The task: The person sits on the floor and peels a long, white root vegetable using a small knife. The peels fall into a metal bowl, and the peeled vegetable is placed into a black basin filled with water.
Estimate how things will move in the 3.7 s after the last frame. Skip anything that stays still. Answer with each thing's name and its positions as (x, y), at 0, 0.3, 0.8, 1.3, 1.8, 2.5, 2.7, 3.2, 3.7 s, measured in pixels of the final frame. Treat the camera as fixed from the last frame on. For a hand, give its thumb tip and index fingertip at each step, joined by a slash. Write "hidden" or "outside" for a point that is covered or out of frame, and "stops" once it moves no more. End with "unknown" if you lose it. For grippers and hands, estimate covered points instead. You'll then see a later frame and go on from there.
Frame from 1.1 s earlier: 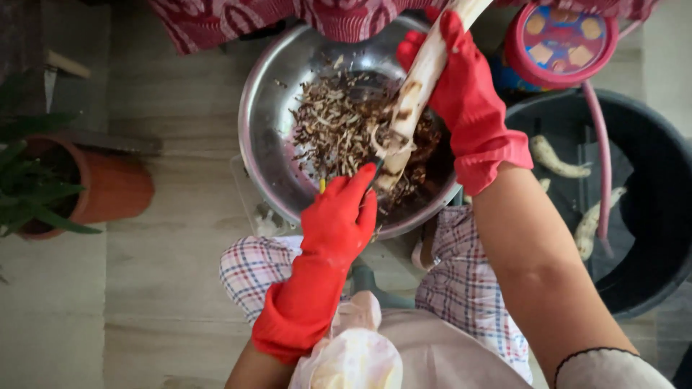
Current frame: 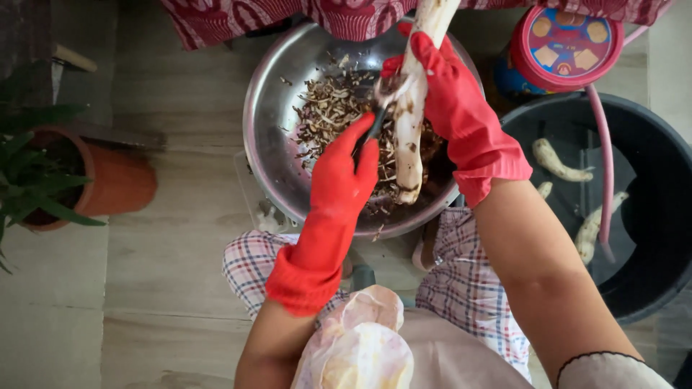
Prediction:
long white root vegetable: (416, 81) (427, 82) (427, 79) (428, 85) (440, 81) (414, 84) (419, 75) (406, 85) (402, 84)
black-handled peeler: (382, 109) (387, 159) (387, 154) (397, 107) (394, 153) (360, 193) stops
yellow-handled knife: (323, 181) (323, 181) (323, 181) (323, 181) (323, 181) (323, 181) (322, 176) (319, 156) (313, 124)
left hand: (371, 143)/(370, 117) (374, 191)/(378, 163) (378, 186)/(378, 157) (394, 141)/(387, 113) (385, 184)/(382, 157) (333, 189)/(341, 202) (337, 188)/(331, 186) (333, 169)/(330, 172) (310, 123)/(311, 98)
right hand: (420, 38)/(401, 26) (463, 18)/(429, 11) (465, 11)/(410, 19) (482, 17)/(435, 9) (480, 14)/(426, 23) (385, 101)/(383, 77) (384, 109)/(387, 82) (371, 122)/(373, 100) (357, 141)/(358, 112)

